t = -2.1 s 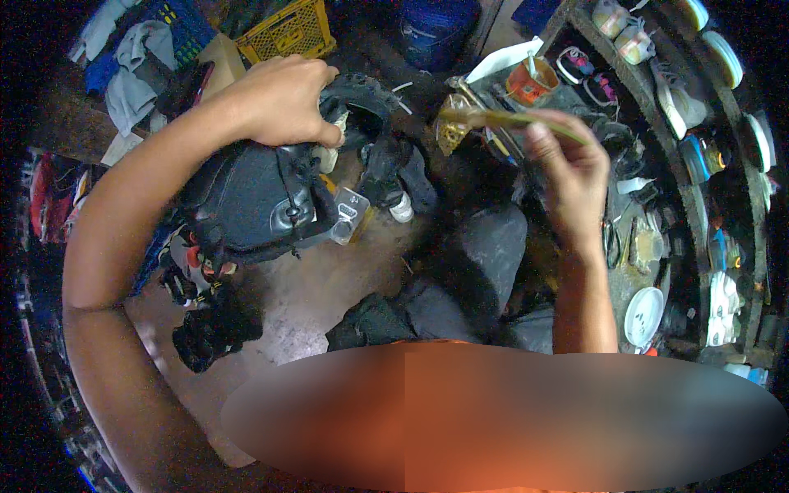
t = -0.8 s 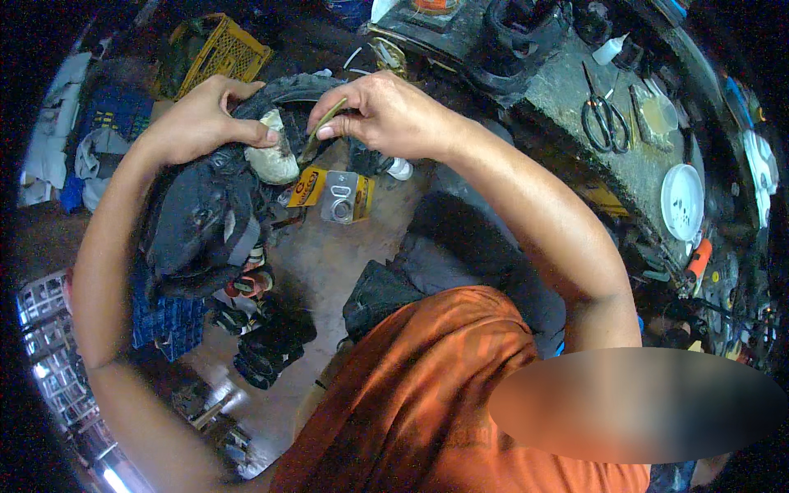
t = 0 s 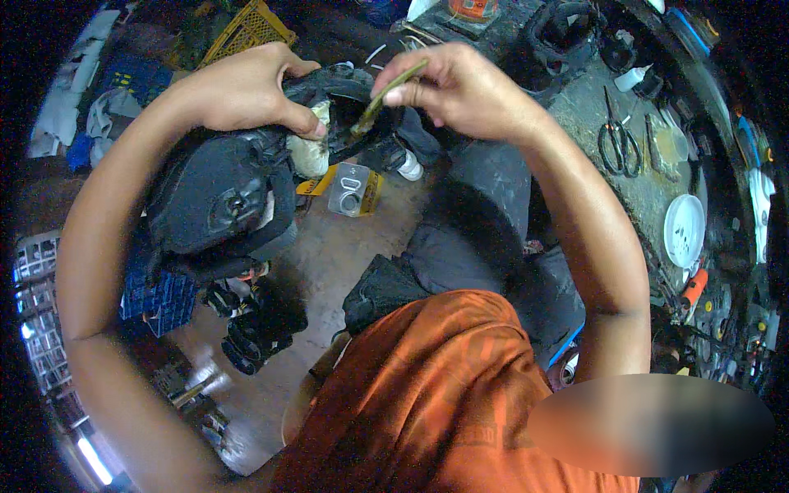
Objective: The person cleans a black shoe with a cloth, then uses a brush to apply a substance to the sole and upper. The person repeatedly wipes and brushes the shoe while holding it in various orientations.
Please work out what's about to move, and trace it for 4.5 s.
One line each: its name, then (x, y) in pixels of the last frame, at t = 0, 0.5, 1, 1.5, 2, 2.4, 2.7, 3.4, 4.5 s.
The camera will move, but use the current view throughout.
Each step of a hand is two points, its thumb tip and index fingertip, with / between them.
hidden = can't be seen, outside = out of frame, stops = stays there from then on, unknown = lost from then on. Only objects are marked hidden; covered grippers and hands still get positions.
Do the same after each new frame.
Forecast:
black high-top shoe with peeled-open toe: (253, 179) (317, 224) (406, 241) (451, 214) (479, 221) (423, 178) (378, 192) (256, 87) outside
yellowish glue brush: (388, 95) (460, 155) (553, 156) (577, 164) (562, 199) (509, 211) (553, 147) outside (394, 46)
left hand: (307, 135)/(308, 90) (351, 148)/(320, 92) (458, 189)/(468, 181) (466, 223)/(510, 184) (465, 197)/(499, 129) (429, 181)/(439, 184) (365, 190)/(377, 181) (275, 114)/(243, 101) (253, 17)/(144, 23)
right hand: (379, 105)/(370, 99) (464, 167)/(468, 141) (572, 189)/(563, 155) (589, 189)/(586, 160) (561, 238)/(569, 212) (512, 248)/(516, 221) (576, 189)/(581, 155) outside (411, 29)/(405, 34)

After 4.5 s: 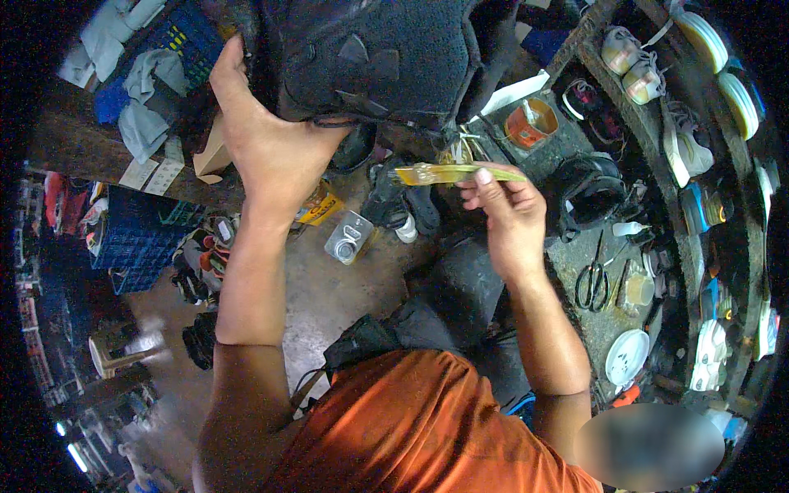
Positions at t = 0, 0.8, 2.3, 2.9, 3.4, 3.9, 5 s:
black high-top shoe with peeled-open toe: (364, 68) (360, 79) (375, 92) (381, 100) (318, 107) (312, 99) (389, 95)
yellowish glue brush: (456, 175) (478, 163) (395, 137) (380, 193) (606, 119) (556, 102) (390, 196)
left hand: (354, 98)/(243, 37) (350, 127)/(230, 61) (361, 121)/(281, 53) (366, 133)/(309, 75) (324, 127)/(258, 93) (323, 119)/(251, 86) (391, 113)/(324, 77)
right hand: (477, 170)/(469, 166) (426, 183)/(419, 147) (386, 157)/(392, 147) (386, 199)/(378, 180) (610, 126)/(612, 115) (566, 107)/(565, 99) (401, 216)/(393, 197)

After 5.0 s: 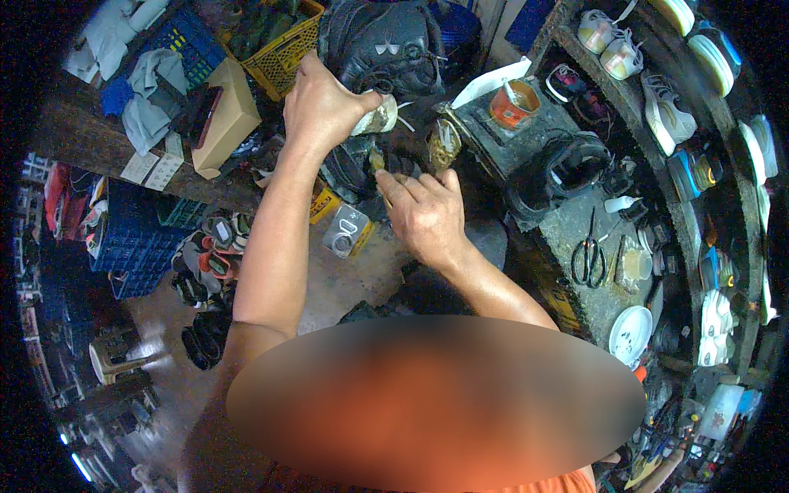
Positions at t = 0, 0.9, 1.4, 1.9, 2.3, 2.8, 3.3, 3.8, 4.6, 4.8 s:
black high-top shoe with peeled-open toe: (376, 80) (386, 87) (392, 75) (424, 71) (426, 71) (376, 67) (362, 110) (377, 142) (318, 125) (317, 115)
yellowish glue brush: (380, 173) (388, 176) (395, 161) (407, 157) (398, 175) (427, 168) (411, 209) (410, 232) (559, 82) (529, 90)
left hand: (378, 96)/(316, 67) (383, 109)/(324, 67) (374, 110)/(303, 51) (387, 125)/(327, 44) (382, 124)/(324, 42) (360, 124)/(280, 59) (364, 145)/(330, 96) (385, 164)/(364, 117) (315, 130)/(298, 113) (317, 118)/(297, 108)
right hand: (391, 192)/(383, 173) (401, 191)/(394, 175) (398, 168)/(395, 160) (406, 161)/(401, 159) (402, 183)/(390, 170) (448, 166)/(437, 156) (411, 217)/(408, 203) (420, 226)/(416, 218) (573, 88)/(573, 82) (536, 91)/(542, 87)

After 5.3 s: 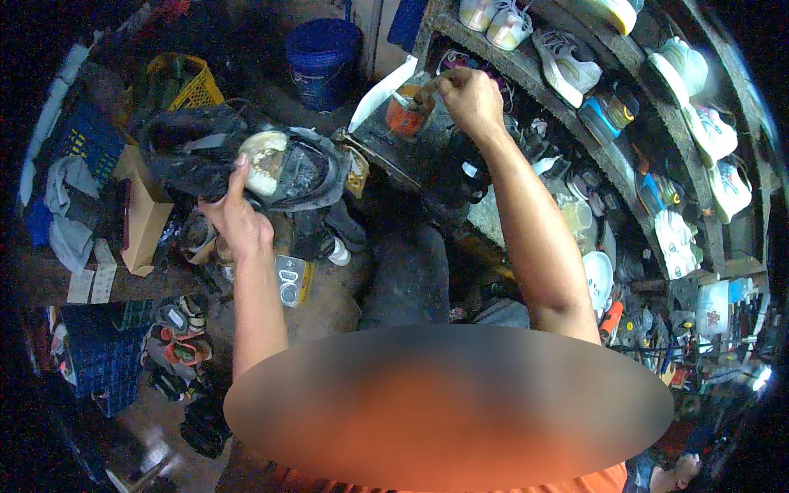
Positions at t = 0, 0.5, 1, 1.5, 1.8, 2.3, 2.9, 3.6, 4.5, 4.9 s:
black high-top shoe with peeled-open toe: (234, 158) (274, 158) (273, 168) (278, 170) (282, 170) (289, 163) (282, 158) (264, 154) (249, 164) (243, 163)
yellowish glue brush: (429, 89) (404, 125) (349, 182) (348, 209) (348, 219) (363, 209) (368, 197) (363, 218) (375, 183) (381, 167)
left hand: (247, 160)/(212, 166) (289, 157)/(249, 163) (288, 168)/(253, 168) (287, 174)/(268, 163) (289, 176)/(277, 166) (296, 177)/(282, 159) (301, 169)/(268, 156) (294, 174)/(226, 171) (289, 187)/(227, 174) (286, 192)/(248, 172)
right hand: (442, 82)/(446, 79) (414, 122)/(415, 112) (362, 188)/(357, 179) (360, 214)/(352, 206) (367, 220)/(351, 211) (367, 212)/(358, 204) (377, 226)/(366, 202) (373, 224)/(368, 205) (370, 210)/(370, 189) (378, 181)/(381, 161)

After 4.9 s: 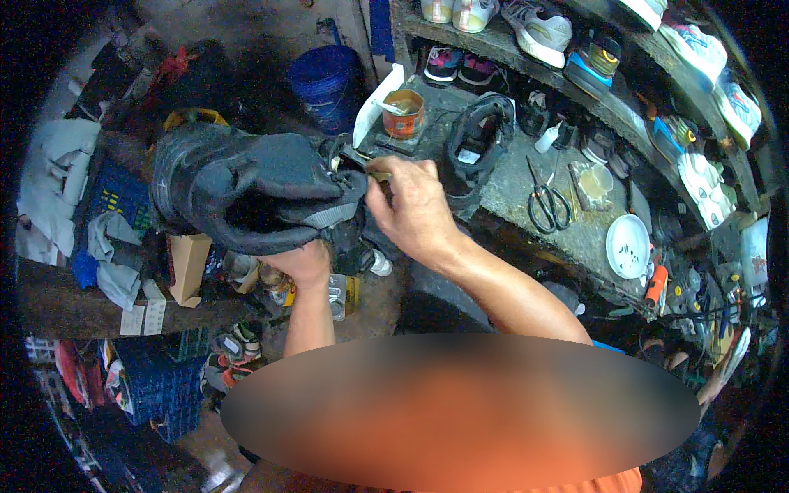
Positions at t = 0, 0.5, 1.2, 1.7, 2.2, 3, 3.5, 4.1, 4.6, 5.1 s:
black high-top shoe with peeled-open toe: (261, 195) (234, 262) (210, 243) (263, 244) (455, 180) (660, 169) (632, 72) hidden hidden hidden
yellowish glue brush: (374, 173) (418, 219) (395, 264) (526, 304) (613, 330) (607, 332) (668, 276) (587, 240) (575, 276) (597, 292)
left hand: (306, 213)/(267, 201) (279, 231)/(247, 223) (230, 246)/(211, 242) (229, 254)/(245, 217) (420, 211)/(415, 192) (602, 122)/(604, 114) (404, 12)/outside unknown
right hand: (373, 186)/(372, 168) (428, 222)/(423, 203) (409, 260)/(409, 252) (483, 289)/(484, 281) (616, 310)/(616, 298) (655, 305)/(624, 296) (721, 188)/(701, 212) (640, 175)/(600, 161) (621, 223)/(596, 211) (629, 259)/(616, 247)

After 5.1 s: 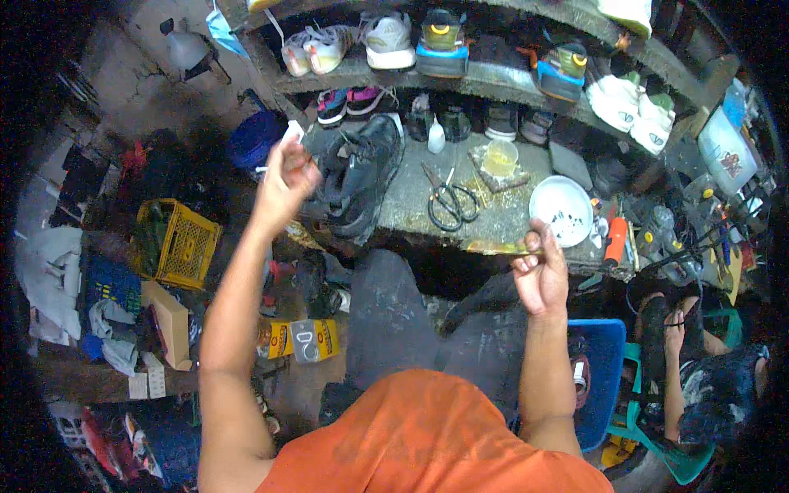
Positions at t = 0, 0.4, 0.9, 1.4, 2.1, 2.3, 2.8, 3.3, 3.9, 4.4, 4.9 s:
black high-top shoe: (360, 173) (343, 182) (380, 264) (401, 285) (367, 283) (370, 305) (357, 276) (363, 305) (353, 304) (368, 298) (390, 306)
yellowish glue brush: (524, 274) (486, 284) (461, 263) (455, 272) (472, 183) (446, 170) (458, 169) stops
slim metal hand tool: hidden (633, 249) (633, 249) (633, 249) (633, 249) (633, 249) (633, 249) (629, 239) (626, 230) (637, 280) (403, 271)
left hand: (317, 166)/(296, 141) (333, 200)/(318, 205) (350, 330)/(330, 332) (322, 272)/(298, 240) (345, 245)/(345, 236) (353, 246)/(350, 239) (336, 249)/(329, 235) (337, 248)/(328, 230) (315, 252)/(309, 238) (341, 251)/(335, 237) (372, 257)/(352, 246)
right hand: (551, 226)/(532, 218) (508, 234)/(497, 235) (451, 192)/(442, 206) (433, 216)/(431, 229) (498, 185)/(495, 176) (463, 172)/(470, 161) (629, 243)/(630, 235) (599, 230)/(616, 222) (616, 230)/(624, 229) (623, 277)/(622, 279) (421, 282)/(421, 261)

